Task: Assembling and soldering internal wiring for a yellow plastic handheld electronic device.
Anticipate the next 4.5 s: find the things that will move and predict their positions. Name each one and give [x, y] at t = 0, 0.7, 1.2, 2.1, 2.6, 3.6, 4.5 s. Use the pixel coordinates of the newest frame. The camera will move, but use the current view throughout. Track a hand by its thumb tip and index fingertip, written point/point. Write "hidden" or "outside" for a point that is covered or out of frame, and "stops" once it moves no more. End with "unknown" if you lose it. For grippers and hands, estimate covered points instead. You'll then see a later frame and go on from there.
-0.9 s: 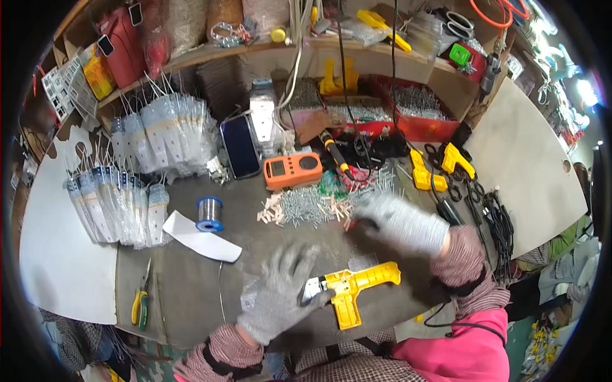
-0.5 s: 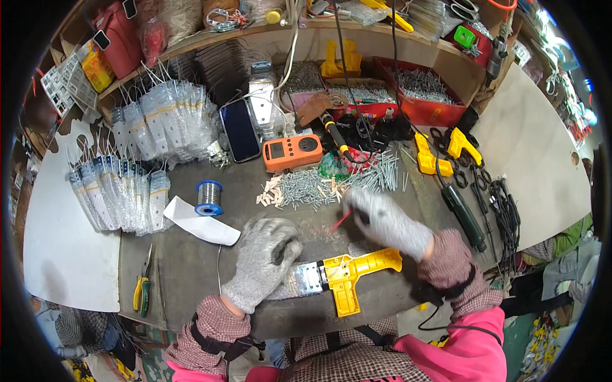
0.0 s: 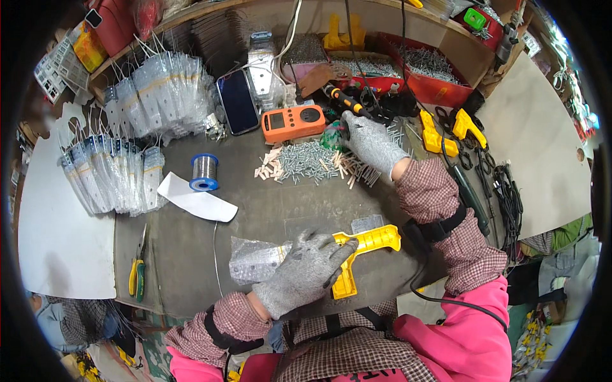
yellow plastic device with bubble-wrapped metal plate: [342, 248] [333, 250] [332, 261] [336, 257] [330, 264] [341, 257] [336, 267]
small red wired indicator light: [356, 212] [370, 234] [354, 244] [383, 236] [364, 250] [340, 227] hidden
small green wired indicator light: hidden [386, 238] [364, 254] [347, 230] [348, 232] [335, 213] [335, 237]
left hand: [338, 270]/[350, 241] [325, 240]/[323, 232] [329, 239]/[326, 232] [328, 241]/[327, 209] [328, 240]/[325, 229] [326, 276]/[342, 264] [309, 241]/[290, 205]
right hand: [346, 139]/[347, 125] [359, 248]/[354, 236] [362, 250]/[348, 239] [363, 242]/[359, 247] [356, 257]/[351, 248] [341, 241]/[331, 227] [347, 235]/[352, 228]

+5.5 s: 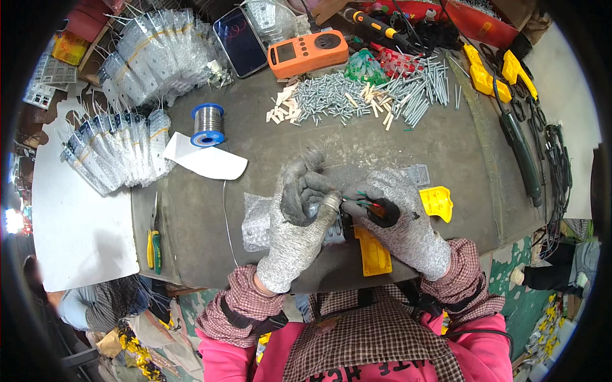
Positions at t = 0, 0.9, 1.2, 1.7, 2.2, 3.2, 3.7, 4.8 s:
left hand: [335, 197]/[316, 158] [337, 200]/[324, 198] [335, 202]/[319, 214] [342, 211]/[331, 223] [273, 125]/[271, 111] [318, 204]/[324, 187] [321, 208]/[326, 194] [335, 213]/[338, 200]
right hand: [352, 212]/[354, 197] [357, 216]/[358, 198] [356, 216]/[357, 198] [353, 217]/[356, 202] [352, 213]/[356, 204] [352, 213]/[354, 201] [351, 215]/[353, 202] [362, 220]/[361, 202]

